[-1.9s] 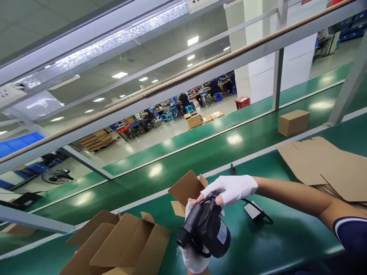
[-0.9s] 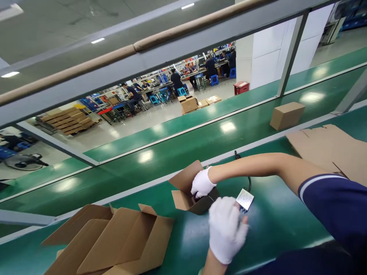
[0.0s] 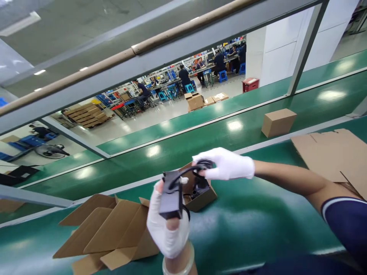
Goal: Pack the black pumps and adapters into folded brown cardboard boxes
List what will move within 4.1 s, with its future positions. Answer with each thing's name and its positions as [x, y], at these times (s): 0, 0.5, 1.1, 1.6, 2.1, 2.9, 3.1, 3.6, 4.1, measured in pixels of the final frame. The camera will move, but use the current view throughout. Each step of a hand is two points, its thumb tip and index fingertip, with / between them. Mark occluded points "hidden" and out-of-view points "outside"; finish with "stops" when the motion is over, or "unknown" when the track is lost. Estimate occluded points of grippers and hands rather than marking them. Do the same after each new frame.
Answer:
black adapter with label and cord: [171, 196] [166, 179] [155, 179] [148, 175] [179, 178] [186, 172] [193, 171] [199, 167] [195, 169]
small brown cardboard box: [198, 191] [198, 191] [198, 191] [198, 191] [198, 191] [198, 191] [198, 191] [196, 168] [193, 168]
left hand: [174, 219]/[164, 183] [161, 187]/[161, 176] [146, 187]/[151, 176] [140, 186]/[144, 172] [181, 184]/[178, 169] [183, 181]/[190, 167] [192, 180]/[198, 168] [204, 170]/[201, 166] [180, 169]/[176, 161]
right hand: [200, 173]/[196, 171] [184, 188]/[188, 181] [178, 209]/[177, 211] [175, 203]/[173, 205] unknown

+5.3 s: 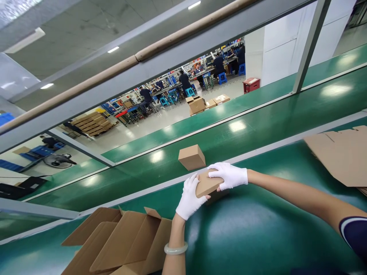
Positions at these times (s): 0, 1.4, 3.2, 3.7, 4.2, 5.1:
small brown cardboard box: [209, 186] [210, 186] hidden hidden [162, 164] [162, 164]
small brown cardboard box: hidden hidden hidden hidden [270, 187] [299, 242]
right hand: [217, 190]/[208, 177] [217, 193]/[205, 176] [282, 179]/[275, 174] unknown

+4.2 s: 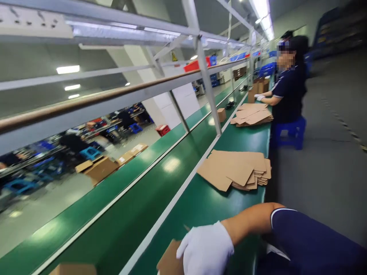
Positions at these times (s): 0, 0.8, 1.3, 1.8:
small brown cardboard box: [172, 260] outside outside outside
left hand: [274, 226]/[266, 225] outside outside outside
right hand: outside outside [183, 258]/[167, 264] [163, 251]/[161, 251]

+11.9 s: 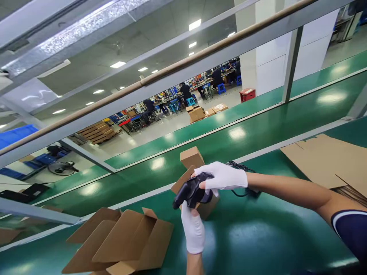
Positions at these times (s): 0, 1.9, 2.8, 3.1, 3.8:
black adapter with label and cord: [252, 191] [212, 197] [165, 191] [164, 191] [187, 187]

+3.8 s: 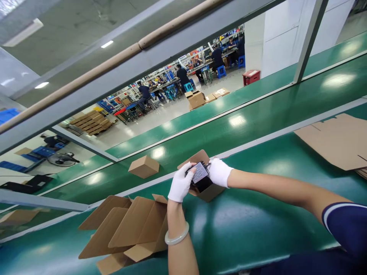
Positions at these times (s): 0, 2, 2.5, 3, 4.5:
small brown cardboard box: [204, 182] [203, 178] [206, 192] [216, 208] [216, 186]
left hand: [196, 169]/[197, 166] [193, 176]/[189, 169] [194, 191]/[187, 184] [194, 210]/[199, 212] [211, 234]/[195, 221]

